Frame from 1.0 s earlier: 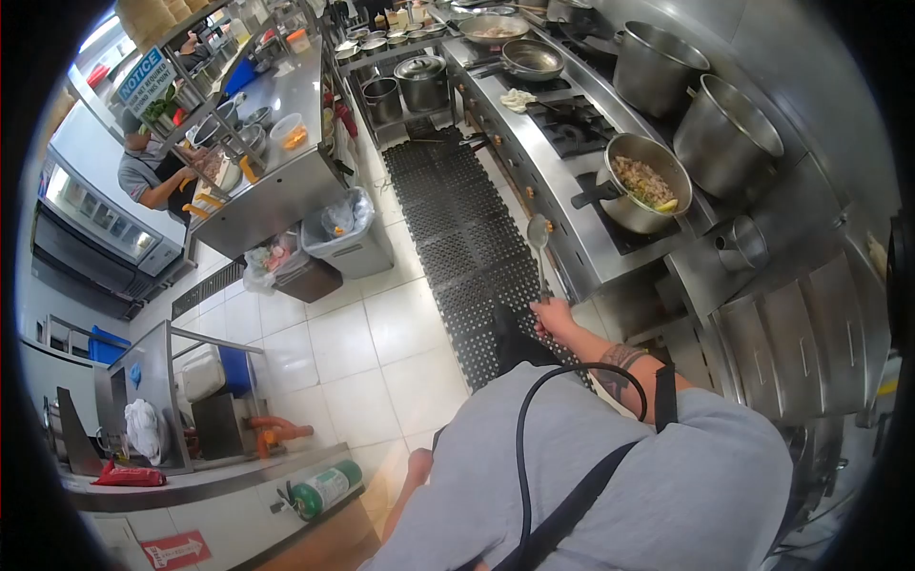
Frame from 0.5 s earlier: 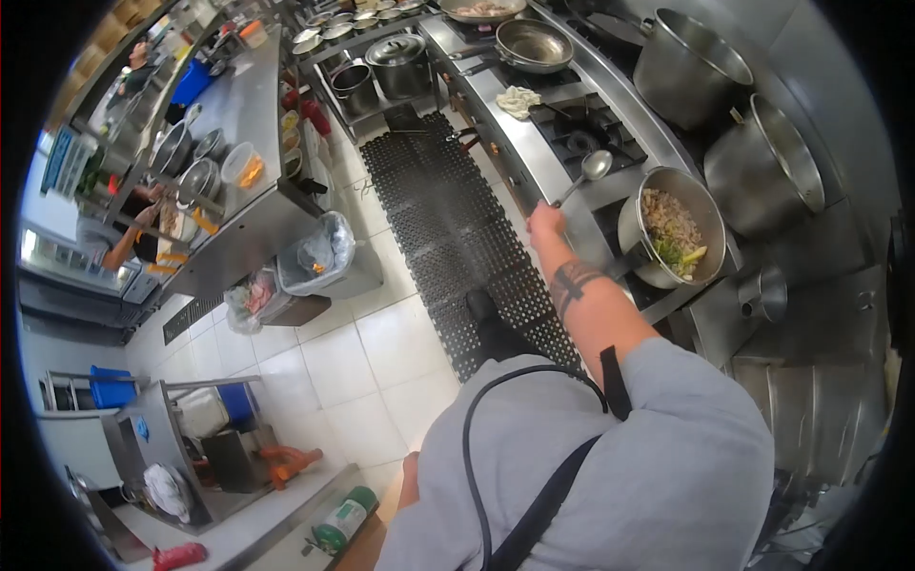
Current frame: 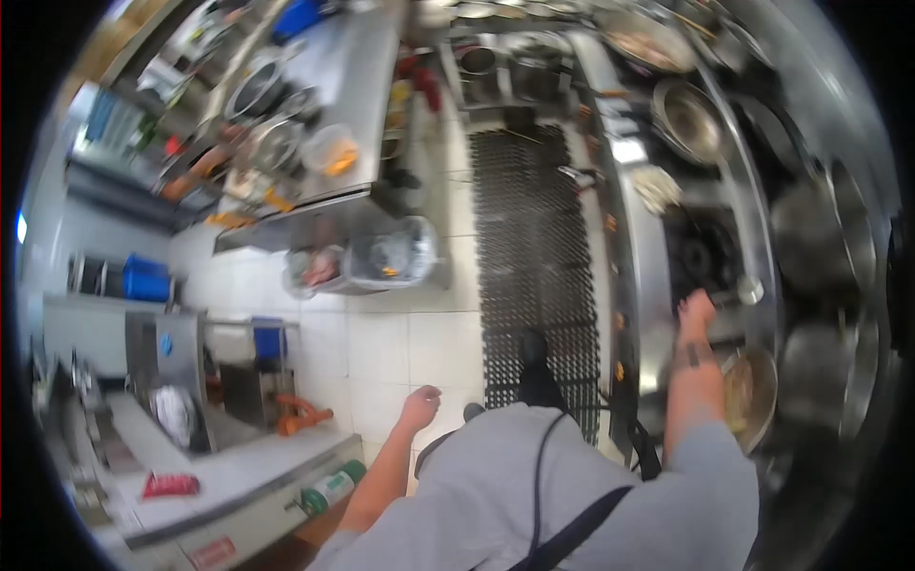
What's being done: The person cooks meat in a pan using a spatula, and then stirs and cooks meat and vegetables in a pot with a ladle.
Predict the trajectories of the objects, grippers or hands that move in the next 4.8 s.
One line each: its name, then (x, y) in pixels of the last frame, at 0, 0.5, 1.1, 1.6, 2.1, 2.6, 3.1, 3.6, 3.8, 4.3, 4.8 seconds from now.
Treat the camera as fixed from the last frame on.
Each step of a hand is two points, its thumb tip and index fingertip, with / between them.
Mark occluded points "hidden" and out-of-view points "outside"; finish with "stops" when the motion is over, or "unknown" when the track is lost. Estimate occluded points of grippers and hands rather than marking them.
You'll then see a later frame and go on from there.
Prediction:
metal ladle: (732, 294) (706, 302) hidden hidden hidden hidden hidden hidden hidden hidden hidden
left hand: (435, 399)/(436, 394) (384, 428)/(386, 430) (328, 434)/(325, 434) (255, 398)/(260, 399) (238, 343)/(242, 347) (207, 297)/(212, 295) (222, 303)/(225, 305) (215, 302)/(217, 303) (211, 295)/(213, 294) (193, 283)/(193, 283) (178, 228)/(179, 228)
right hand: (696, 290)/(694, 291) (632, 282)/(630, 291) (342, 317)/(354, 318) (280, 295)/(287, 294) (285, 293)/(291, 296) (259, 325)/(265, 330) (280, 318)/(287, 321) (252, 274)/(257, 280) (245, 274)/(251, 279) (214, 267)/(218, 271) (202, 233)/(205, 235)

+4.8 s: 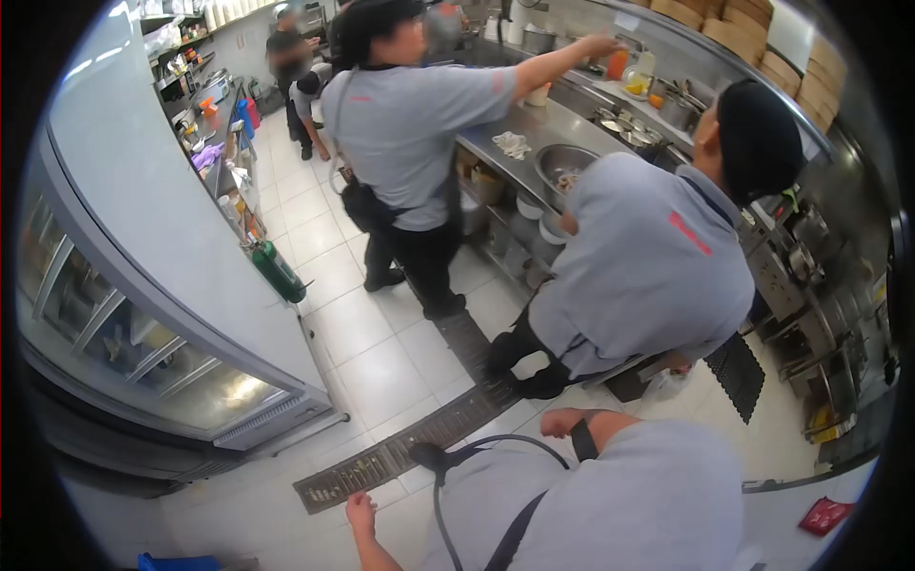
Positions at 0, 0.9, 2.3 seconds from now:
left hand: (364, 496)/(365, 494) (239, 517)/(240, 515) (281, 514)/(284, 516)
right hand: (547, 436)/(546, 438) (432, 530)/(439, 533) (410, 449)/(416, 450)

